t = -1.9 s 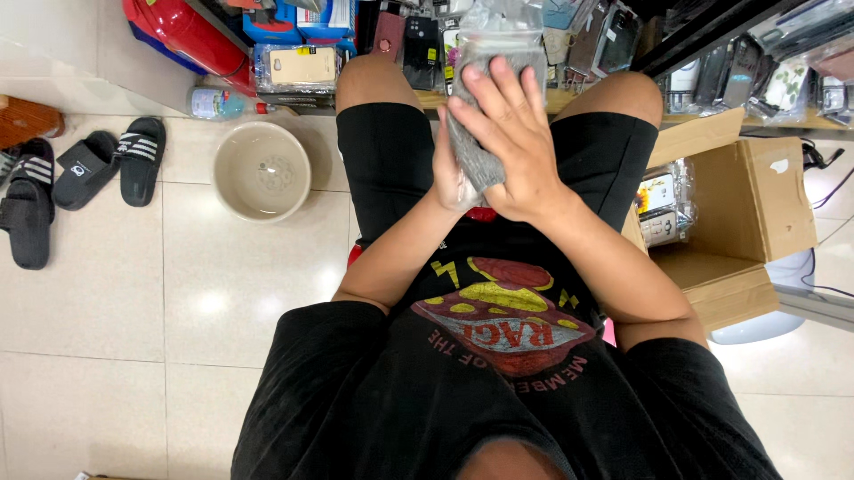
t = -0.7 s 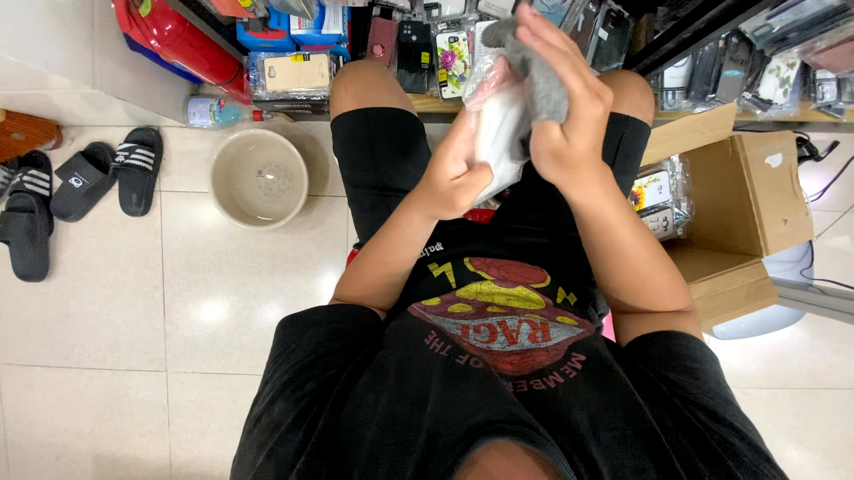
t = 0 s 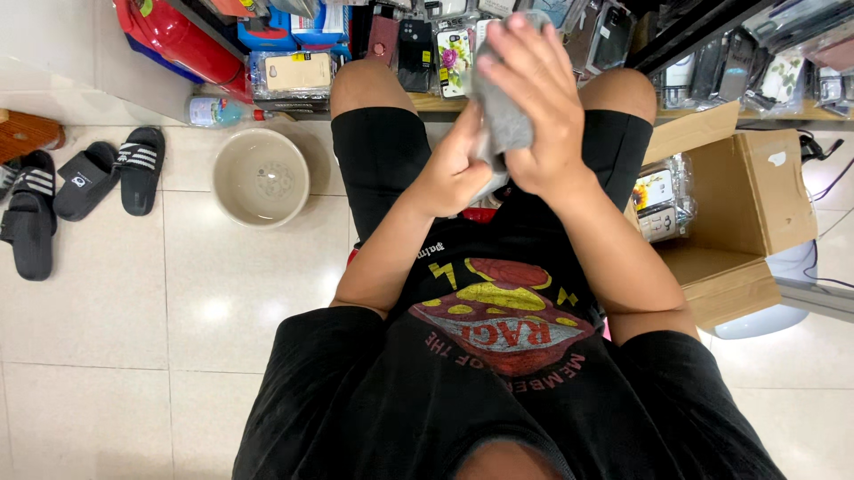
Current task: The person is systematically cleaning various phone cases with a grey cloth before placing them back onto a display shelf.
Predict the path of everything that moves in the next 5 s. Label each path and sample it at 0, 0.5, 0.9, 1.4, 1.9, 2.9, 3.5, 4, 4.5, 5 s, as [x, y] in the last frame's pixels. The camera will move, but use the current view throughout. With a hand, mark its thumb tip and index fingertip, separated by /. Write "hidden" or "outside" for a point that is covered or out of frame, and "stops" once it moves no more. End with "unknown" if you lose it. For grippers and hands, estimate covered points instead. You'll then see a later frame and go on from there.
grey cloth: [504, 96] [551, 113] [502, 147] [542, 101] [532, 138] [544, 74] [523, 99] [533, 66] [547, 79] [486, 119]
bagged white phone case with Porsche logo: [486, 149] [459, 108] [452, 105] [482, 116] [538, 67] [498, 112] [483, 69] [483, 90] [489, 110] [507, 101]
left hand: [483, 160]/[501, 88] [439, 115]/[438, 52] [439, 117]/[431, 60] [465, 128]/[469, 62] [481, 161]/[477, 35] [504, 126]/[509, 80] [434, 101]/[464, 42] [461, 122]/[475, 57] [451, 136]/[476, 68] [502, 124]/[499, 78]
right hand: [514, 106]/[481, 60] [581, 93]/[575, 59] [515, 166]/[498, 107] [559, 75]/[561, 34] [560, 85]/[554, 65] [512, 71]/[531, 38] [489, 128]/[514, 90] [532, 60]/[529, 11] [549, 82]/[557, 38] [467, 135]/[462, 98]

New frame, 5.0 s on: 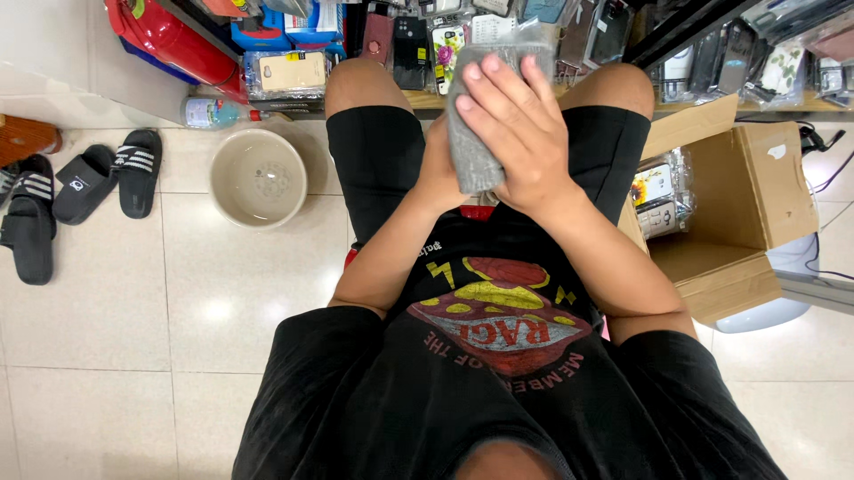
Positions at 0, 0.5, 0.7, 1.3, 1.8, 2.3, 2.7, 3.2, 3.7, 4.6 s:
grey cloth: [483, 120] [548, 91] [545, 99] [522, 119] [523, 124] [536, 125] [534, 115] [525, 131] [512, 121] [511, 126]
bagged white phone case with Porsche logo: [504, 100] [479, 106] [476, 109] [437, 120] [450, 122] [474, 143] [472, 100] [458, 81] [266, 61] [289, 64]
left hand: [499, 124]/[496, 77] [471, 124]/[466, 72] [456, 104]/[459, 63] [431, 82]/[465, 71] [415, 102]/[478, 47] [440, 137]/[468, 94] [438, 71]/[463, 65] [413, 59]/[429, 53] [238, 71]/[248, 78] [302, 6]/[306, 22]
right hand: [464, 136]/[458, 99] [566, 67]/[549, 65] [565, 71]/[557, 60] [544, 92]/[533, 92] [540, 96]/[531, 94] [536, 97]/[528, 88] [534, 100]/[527, 94] [540, 94]/[538, 89] [534, 93]/[527, 89] [534, 101]/[528, 99]

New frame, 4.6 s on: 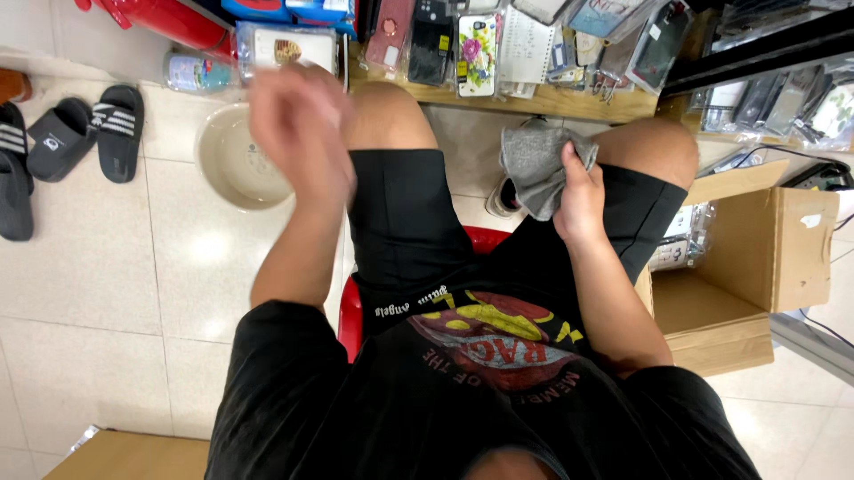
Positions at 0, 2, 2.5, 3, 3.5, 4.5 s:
grey cloth: [539, 167] [620, 130] [604, 120] [601, 115] [620, 107] [605, 220]
bagged phone case with purple and yellow flowers: [476, 55] [476, 55] [476, 55] [482, 45] [525, 95] [523, 185]
left hand: [316, 85]/[321, 106] [441, 71]/[456, 72] [467, 78]/[451, 102] [468, 75]/[453, 78] [527, 135]/[514, 106] [502, 203]/[496, 121]
right hand: [569, 148]/[563, 137] [665, 122]/[652, 101] [656, 99]/[648, 94] [654, 94]/[642, 87] [663, 104]/[652, 84] [608, 246]/[637, 209]

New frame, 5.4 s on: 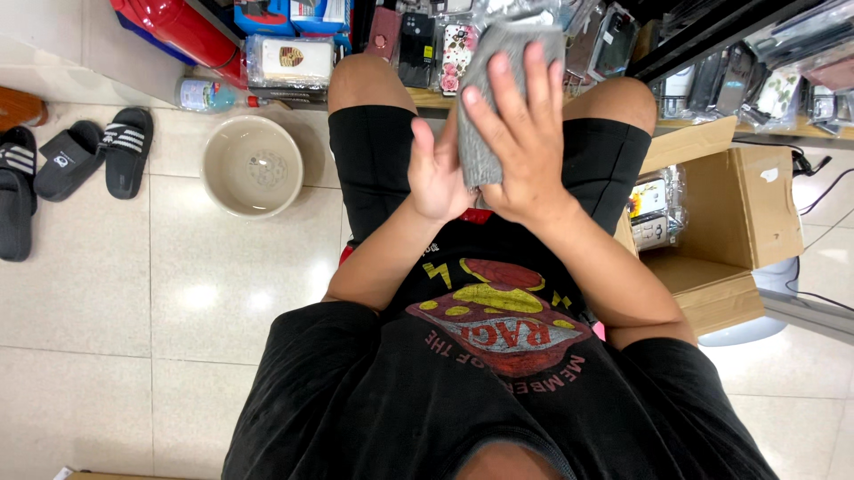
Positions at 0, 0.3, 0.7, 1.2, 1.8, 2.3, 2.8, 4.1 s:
grey cloth: [496, 104] [489, 143] [485, 158] [532, 60] [538, 143] [511, 156] [540, 111] [484, 141]
bagged phone case with purple and yellow flowers: [514, 27] [496, 65] [496, 67] [514, 120] [445, 78] [438, 79] [485, 101] [495, 62]
left hand: [419, 123]/[484, 76] [448, 112]/[458, 54] [453, 107]/[460, 50] [502, 144]/[490, 72] [429, 98]/[392, 37] [427, 102]/[383, 47] [470, 117]/[446, 52] [426, 117]/[483, 68]
right hand: [469, 148]/[470, 93] [465, 206]/[454, 145] [468, 215]/[460, 156] [536, 98]/[538, 17] [560, 164]/[573, 119] [521, 176]/[516, 129] [531, 123]/[540, 72] [468, 151]/[472, 105]

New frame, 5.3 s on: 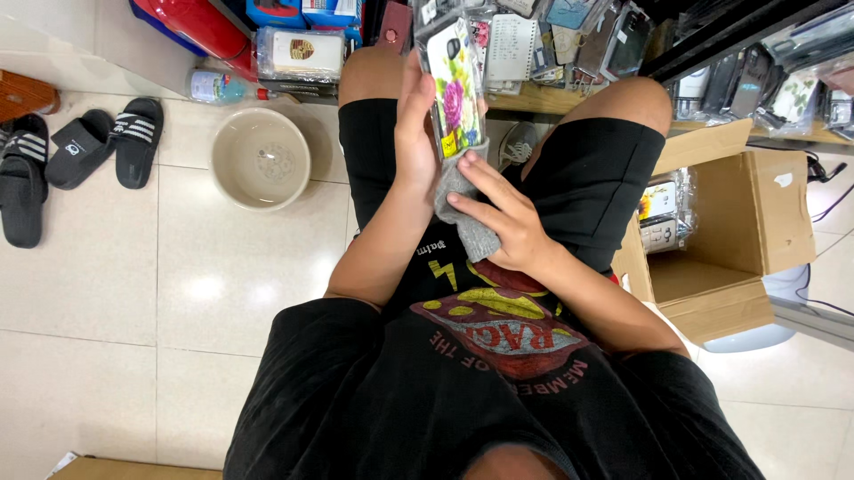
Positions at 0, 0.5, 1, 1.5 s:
grey cloth: [466, 203] [600, 116] [510, 121] [567, 109]
bagged phone case with purple and yellow flowers: [455, 91] [491, 117] [505, 119] [520, 121]
left hand: [430, 84]/[441, 43] [494, 121]/[488, 70] [516, 153]/[522, 116] [513, 150]/[521, 108]
right hand: [461, 227]/[451, 196] [632, 121]/[628, 86] [485, 152]/[469, 109] [575, 87]/[555, 73]

